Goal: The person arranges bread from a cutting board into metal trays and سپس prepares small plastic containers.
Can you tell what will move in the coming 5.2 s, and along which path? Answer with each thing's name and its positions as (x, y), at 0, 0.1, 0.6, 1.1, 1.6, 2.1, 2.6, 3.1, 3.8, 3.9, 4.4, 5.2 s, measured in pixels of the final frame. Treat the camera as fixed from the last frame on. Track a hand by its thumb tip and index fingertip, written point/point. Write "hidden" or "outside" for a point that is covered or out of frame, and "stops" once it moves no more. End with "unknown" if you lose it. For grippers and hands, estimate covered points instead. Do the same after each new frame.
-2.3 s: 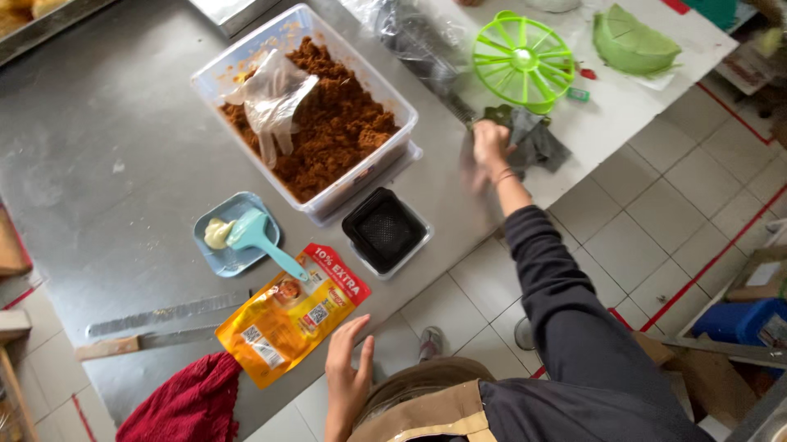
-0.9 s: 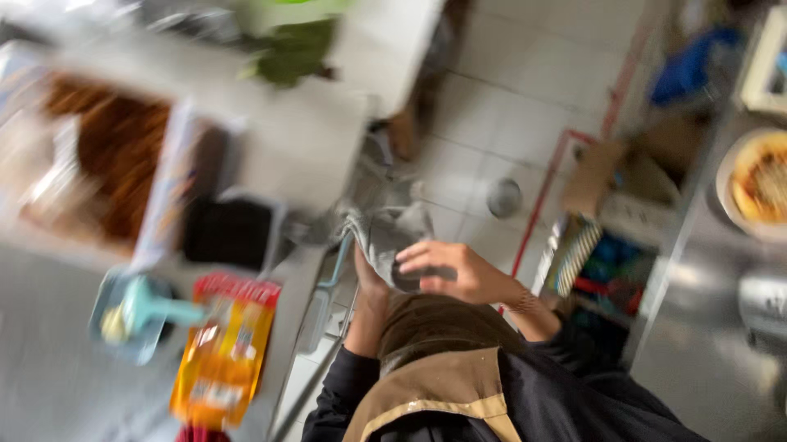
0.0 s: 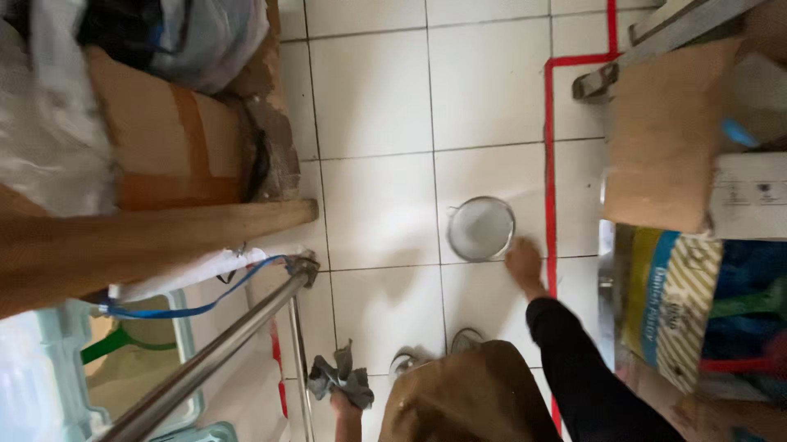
grey cloth: (341, 379) (336, 384) outside outside (270, 348) (503, 110) outside outside (357, 60) (351, 83) (340, 3) (470, 102)
round metal sieve: (481, 228) (470, 235) outside hidden hidden hidden hidden hidden hidden hidden hidden hidden
yellow mayonnaise pouch with blue label: hidden hidden hidden hidden hidden hidden hidden hidden hidden hidden (559, 145) (228, 68)
left hand: (327, 365)/(340, 351) (327, 370)/(340, 357) outside outside (304, 338)/(394, 322) (494, 30)/(555, 1) outside outside outside/(354, 10) (371, 12)/(367, 55) outside (482, 179)/(465, 167)
right hand: (502, 248)/(512, 241) (487, 260)/(499, 253) (322, 424)/(355, 354) outside (382, 376)/(452, 285) (469, 91)/(471, 61) outside outside/(468, 14) outside outside (590, 156)/(561, 141) (212, 98)/(216, 61)

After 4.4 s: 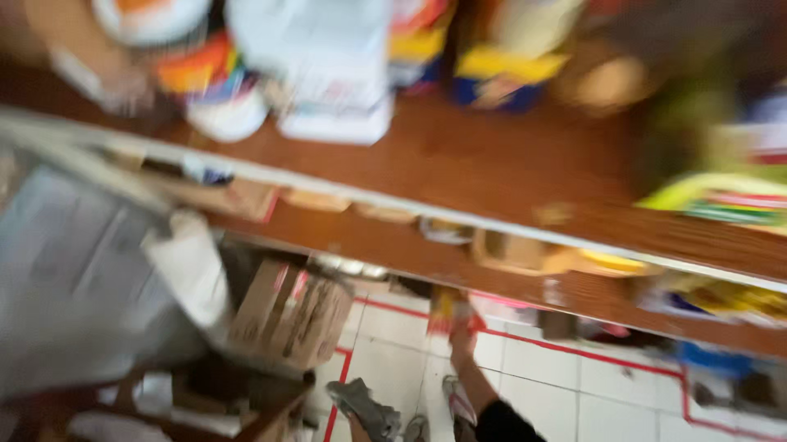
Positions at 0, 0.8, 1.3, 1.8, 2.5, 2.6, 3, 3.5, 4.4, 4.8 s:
grey cloth: (364, 409) (425, 380) outside outside outside outside outside outside outside outside
yellow mayonnaise pouch with blue label: (453, 313) outside outside outside outside outside outside outside outside outside
left hand: (352, 381)/(360, 378) (461, 381)/(453, 386) outside outside outside outside outside outside outside outside
right hand: (462, 301)/(451, 308) outside outside outside outside outside outside outside outside outside

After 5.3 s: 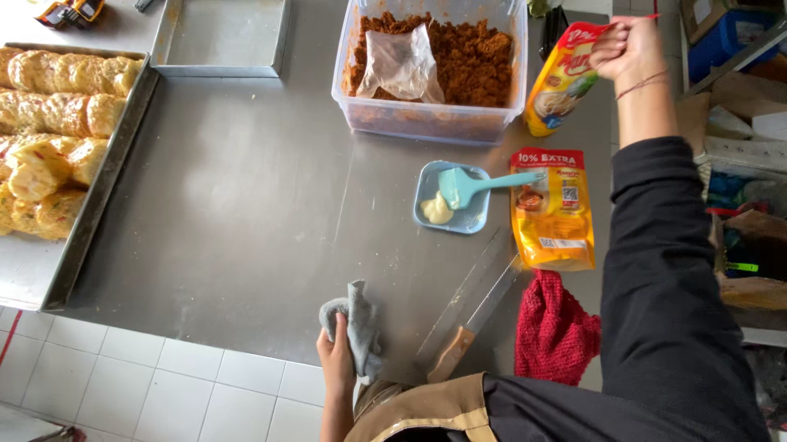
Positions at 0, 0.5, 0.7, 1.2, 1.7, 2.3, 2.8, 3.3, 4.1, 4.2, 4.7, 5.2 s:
grey cloth: (353, 327) (382, 286) (342, 266) (354, 270) (458, 307) (489, 336) (490, 327) (511, 300) stops
left hand: (336, 316)/(351, 312) (340, 282)/(367, 257) (321, 290)/(346, 266) (320, 328)/(342, 298) (344, 333)/(360, 327) (432, 354)/(445, 343) (431, 348)/(442, 340) (423, 362)/(428, 349) (716, 437)/(708, 391) (672, 385)/(650, 351) (615, 278)/(589, 285) (579, 213)/(554, 224)
right hand: (606, 16)/(627, 31) (354, 277)/(335, 252) (345, 335)/(327, 294) (342, 354)/(355, 295) (472, 361)/(478, 344) (543, 405)/(542, 382) (547, 388)/(542, 361) (553, 359)/(589, 323) (719, 409)/(670, 384) (777, 383)/(714, 352) (692, 328)/(683, 324) (667, 243)/(674, 248)

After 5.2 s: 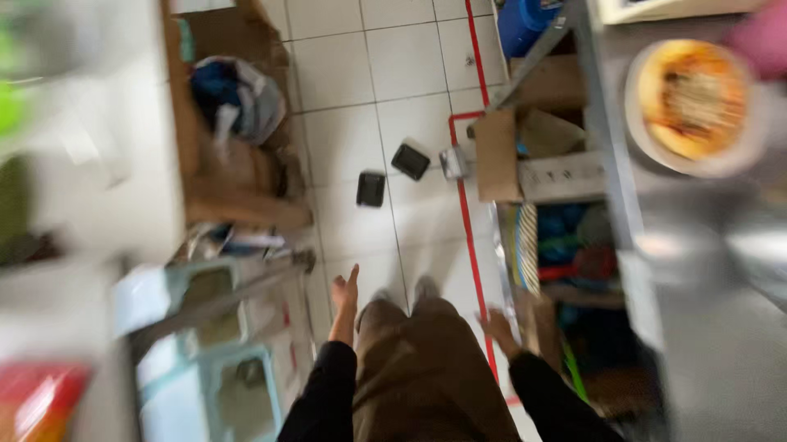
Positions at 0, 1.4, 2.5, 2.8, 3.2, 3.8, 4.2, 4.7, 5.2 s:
stack of small black plastic trays: (391, 174) (397, 182) outside outside outside outside outside outside outside
stack of small clear plastic containers: (454, 162) (423, 169) outside outside outside outside outside outside outside
left hand: (358, 260)/(341, 272) (393, 186)/(394, 183) outside outside outside outside outside outside outside
right hand: (465, 289)/(485, 278) (418, 191)/(425, 193) outside outside outside outside outside outside outside

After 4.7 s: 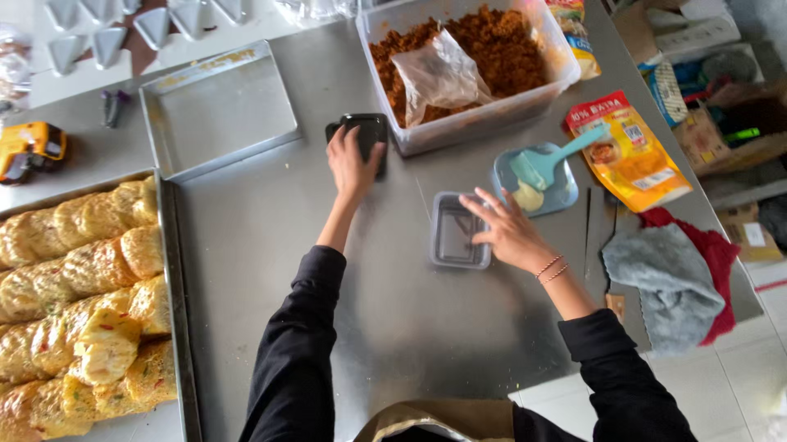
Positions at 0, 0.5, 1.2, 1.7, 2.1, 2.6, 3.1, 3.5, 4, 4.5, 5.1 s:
grey cloth: (664, 285) (664, 285) (664, 285) (664, 285) (664, 285) (664, 285) (664, 285) (664, 285) (664, 285) (664, 285) (628, 258)
large plastic tub of brown meat floss: (465, 68) (458, 63) (339, 141) (244, 330) (236, 345) (236, 345) (236, 345) (226, 328) (213, 240) (211, 254) (211, 254)
blue dish with mayonnaise and spatula: (535, 180) (535, 180) (535, 180) (535, 180) (535, 180) (535, 180) (506, 160) (540, 173) (462, 315) (246, 407) (246, 422)
left hand: (378, 143)/(353, 127) (383, 62)/(368, 75) (308, 265)/(284, 252) (280, 437)/(277, 432) outside (388, 423)/(391, 428) (386, 351)/(380, 337) (265, 421)/(213, 388) (262, 288)/(219, 264) outside (379, 402)/(319, 358)
right hand: (490, 238)/(474, 247) (500, 106)/(497, 119) (429, 120)/(430, 105) (322, 274)/(325, 267) (487, 416)/(481, 397) (586, 361)/(578, 358) (536, 156)/(540, 154) (577, 166)/(579, 165) (516, 294)/(518, 289) (300, 372)/(304, 367) (643, 276)/(659, 279)

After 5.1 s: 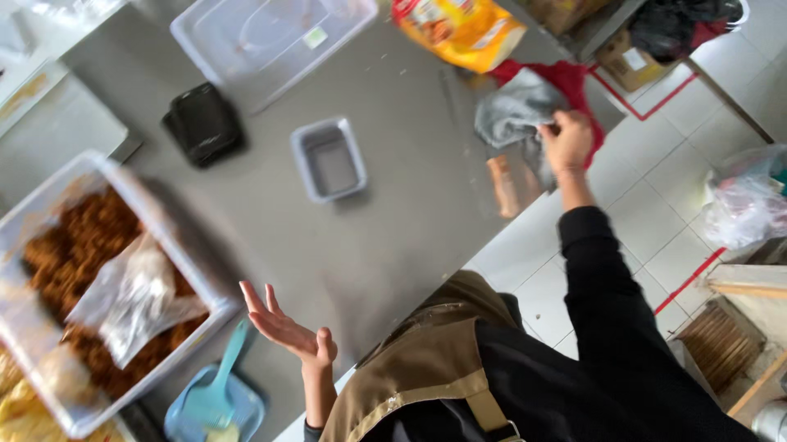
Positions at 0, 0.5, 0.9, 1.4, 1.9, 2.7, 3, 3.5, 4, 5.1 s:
grey cloth: (521, 117) (537, 130) (563, 125) stops
stack of small clear plastic containers: (328, 160) (328, 160) (350, 142) (360, 164) (325, 153) (347, 199) (356, 249) (351, 283) hidden (325, 313)
clear ribbed plastic container: hidden hidden hidden hidden hidden hidden (372, 222) (259, 148) (292, 241) (322, 213)
left hand: (325, 328)/(247, 314) (360, 218)/(310, 208) (379, 185)/(296, 148) (390, 194)/(303, 170) (357, 178)/(314, 168) (369, 228)/(358, 207) (392, 267)/(315, 272) (386, 294)/(294, 315) (384, 276)/(227, 272) (374, 253)/(261, 207)
right hand: (542, 128)/(554, 125) (557, 132)/(557, 119) (351, 116)/(346, 99) (342, 140)/(328, 134) (368, 191)/(332, 77) (354, 166)/(359, 161) (350, 200)/(362, 200) (258, 119)/(260, 126) (263, 194)/(272, 193) (410, 214)/(378, 216)

